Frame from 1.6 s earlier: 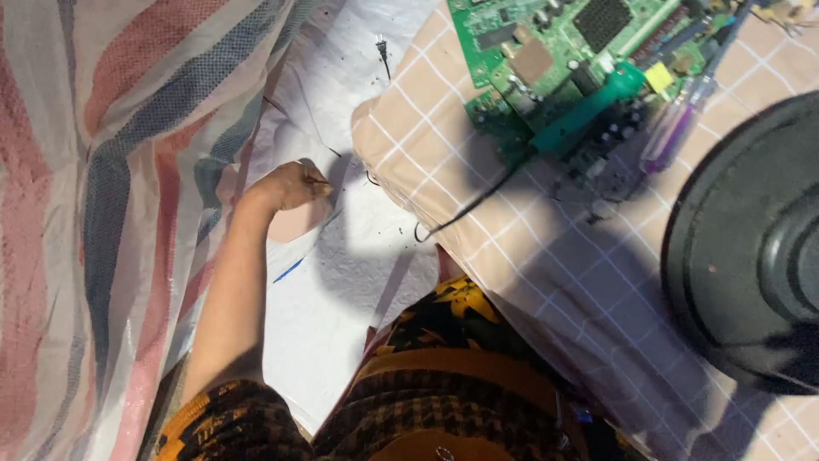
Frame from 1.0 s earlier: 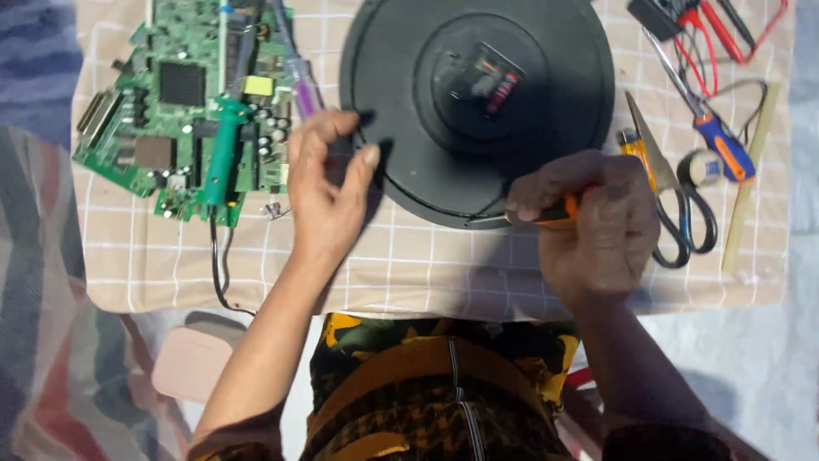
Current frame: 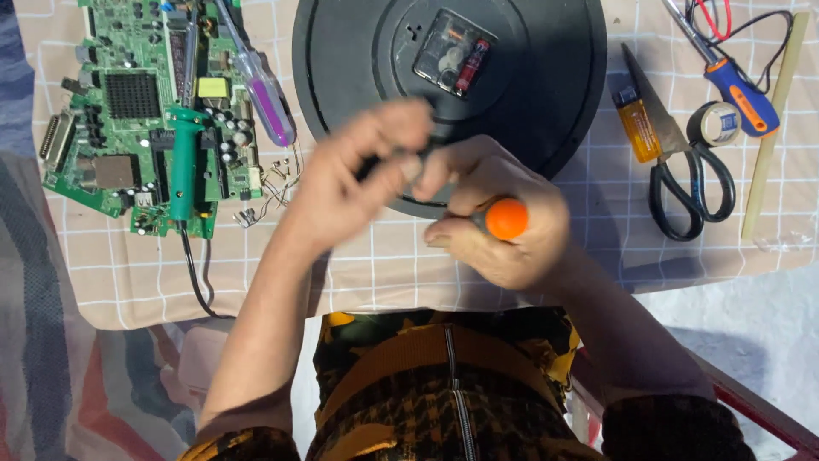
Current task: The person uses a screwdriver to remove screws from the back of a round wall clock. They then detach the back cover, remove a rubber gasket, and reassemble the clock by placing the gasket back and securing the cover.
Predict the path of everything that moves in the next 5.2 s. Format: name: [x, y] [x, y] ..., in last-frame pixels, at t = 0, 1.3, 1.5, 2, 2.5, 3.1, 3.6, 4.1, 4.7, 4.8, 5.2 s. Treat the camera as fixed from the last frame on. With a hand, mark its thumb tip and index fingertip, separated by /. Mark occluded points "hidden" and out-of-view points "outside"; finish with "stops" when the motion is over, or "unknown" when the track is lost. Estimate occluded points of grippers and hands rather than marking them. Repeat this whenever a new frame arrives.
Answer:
round black wall clock: [450, 59] [462, 64] [462, 69] [459, 67] [460, 61] [464, 67] stops
orange and black screwdriver: [496, 218] [493, 241] hidden hidden hidden hidden hidden [472, 201] [518, 213] [503, 229] [502, 210]
left hand: [410, 155]/[419, 106] [457, 236]/[465, 185] [468, 234]/[473, 200] [454, 210]/[441, 198] [471, 227]/[470, 202] [451, 231]/[432, 207] [472, 234]/[471, 175] [450, 221]/[448, 148] [474, 230]/[470, 205] [464, 238]/[459, 214] [469, 223]/[456, 208]
right hand: [424, 232]/[455, 226] [465, 234]/[426, 216] [457, 233]/[439, 241] [421, 183]/[410, 192] [442, 212]/[437, 223] [442, 184]/[450, 207] [482, 199]/[481, 230] [451, 197]/[428, 195] [490, 177]/[462, 171] [473, 221]/[451, 235] [467, 198]/[456, 196]

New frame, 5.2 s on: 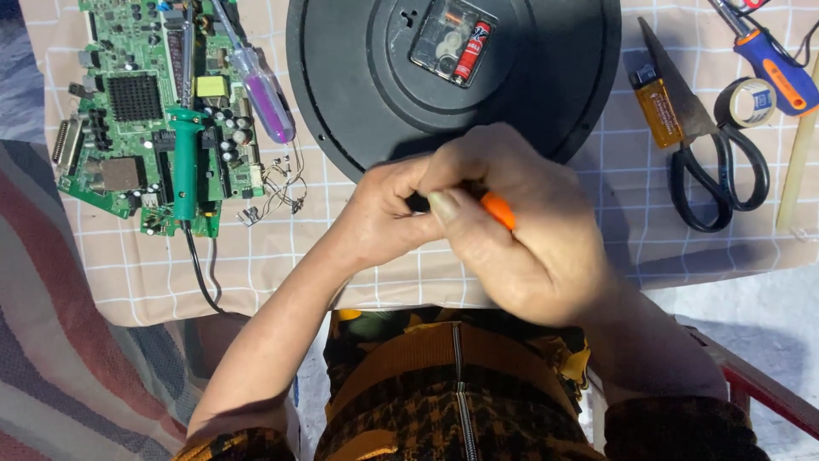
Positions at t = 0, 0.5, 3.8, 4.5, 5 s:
round black wall clock: [453, 51] [452, 45] [586, 51] [470, 19] [488, 37]
orange and black screwdriver: [486, 205] [538, 193] outside [655, 209] [640, 214]
left hand: [465, 216]/[452, 201] [377, 176]/[367, 160] [409, 161]/[387, 143] [367, 149]/[350, 149] [411, 148]/[384, 158]
right hand: [448, 193]/[437, 190] [488, 194]/[533, 163] outside [684, 212]/[730, 175] [650, 219]/[694, 188]

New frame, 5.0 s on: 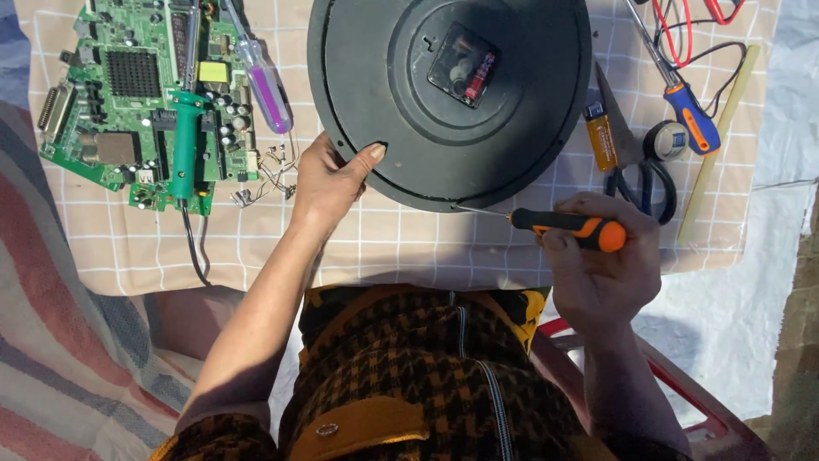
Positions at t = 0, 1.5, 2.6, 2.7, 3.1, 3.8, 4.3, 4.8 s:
orange and black screwdriver: [550, 224] [507, 235] [524, 219] [514, 225] [519, 220] [507, 234] [516, 227] [505, 232]
right hand: [557, 228]/[586, 209] [504, 259]/[534, 225] [540, 233]/[572, 231] [536, 242]/[563, 234] [538, 233]/[569, 230] [521, 258]/[551, 251] [526, 254]/[564, 246] [516, 258]/[544, 247]

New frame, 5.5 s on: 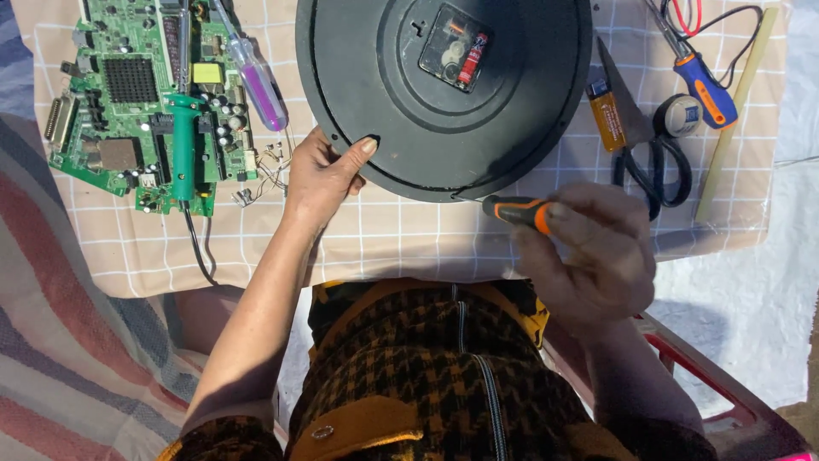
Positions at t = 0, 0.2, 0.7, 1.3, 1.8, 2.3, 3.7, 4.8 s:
round black wall clock: [447, 54] [446, 55] [446, 56] [447, 55] [447, 55] [446, 57] [454, 58] [480, 62]
orange and black screwdriver: [512, 211] [508, 215] [515, 206] [498, 219] [512, 206] [494, 226] [514, 253] [505, 258]
left hand: [372, 141]/[359, 141] [371, 140]/[359, 139] [372, 141]/[359, 140] [371, 141]/[359, 140] [370, 142]/[358, 139] [369, 142]/[355, 143] [401, 197]/[370, 146] [483, 244]/[478, 204]
right hand: [523, 225]/[552, 221] [539, 233]/[548, 214] [539, 221]/[566, 206] [515, 249]/[531, 239] [527, 229]/[558, 213] [515, 249]/[529, 232] [505, 258]/[493, 233] [497, 247]/[472, 218]

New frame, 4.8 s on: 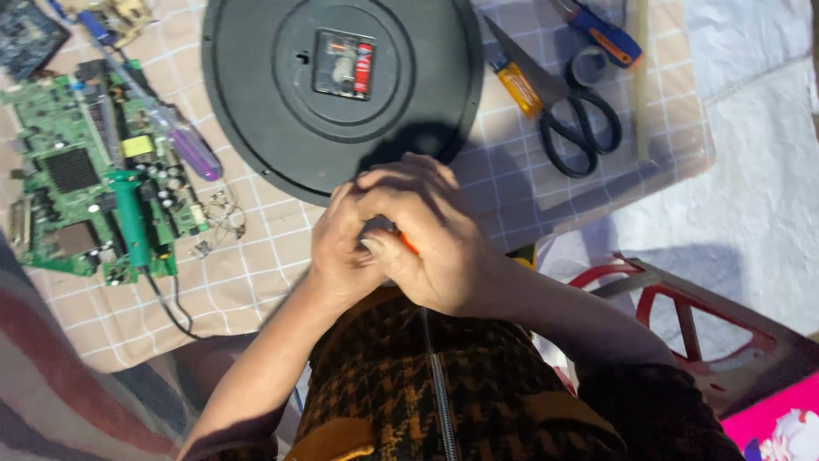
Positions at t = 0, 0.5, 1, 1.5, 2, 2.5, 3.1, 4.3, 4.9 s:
orange and black screwdriver: [397, 237] [402, 226] [400, 222] [408, 208] [400, 208] [404, 204] [391, 228] hidden [387, 218]
left hand: [403, 232]/[391, 196] [400, 218]/[391, 200] [394, 216]/[395, 192] [400, 210]/[399, 189] [396, 215]/[389, 213] [398, 214]/[392, 214] [381, 222]/[398, 216] [400, 217]/[384, 215] [389, 214]/[388, 211]
right hand: [380, 228]/[359, 208] [370, 218]/[341, 212] [386, 225]/[337, 218] [387, 209]/[341, 203] [372, 208]/[336, 200] [374, 199]/[344, 195] [366, 229]/[328, 223] [369, 195]/[332, 198] [356, 213]/[324, 218]

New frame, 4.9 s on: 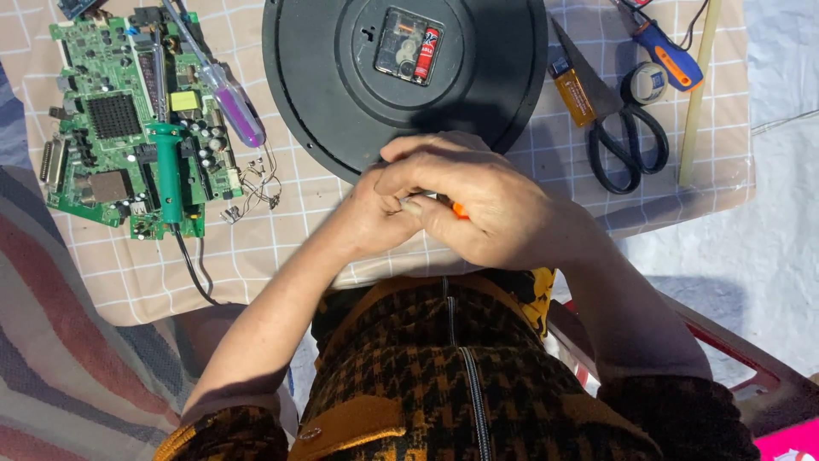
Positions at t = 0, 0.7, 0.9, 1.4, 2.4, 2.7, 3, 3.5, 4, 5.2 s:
orange and black screwdriver: [450, 206] [458, 187] [461, 188] [455, 192] [451, 188] [444, 187] [456, 180] [454, 187] hidden [455, 189]
left hand: [433, 205]/[432, 201] [451, 191]/[441, 165] [445, 205]/[424, 207] [441, 206]/[423, 213] [436, 201]/[444, 182] [442, 191]/[434, 179] [436, 199]/[431, 198] [437, 199]/[441, 188] [444, 188]/[445, 156] [447, 189]/[443, 179]
right hand: [420, 197]/[386, 197] [421, 169]/[398, 167] [420, 174]/[399, 158] [415, 185]/[393, 163] [419, 175]/[378, 167] [414, 183]/[383, 174] [425, 176]/[388, 160] [423, 182]/[391, 176] [399, 173]/[390, 173] [404, 184]/[391, 164]

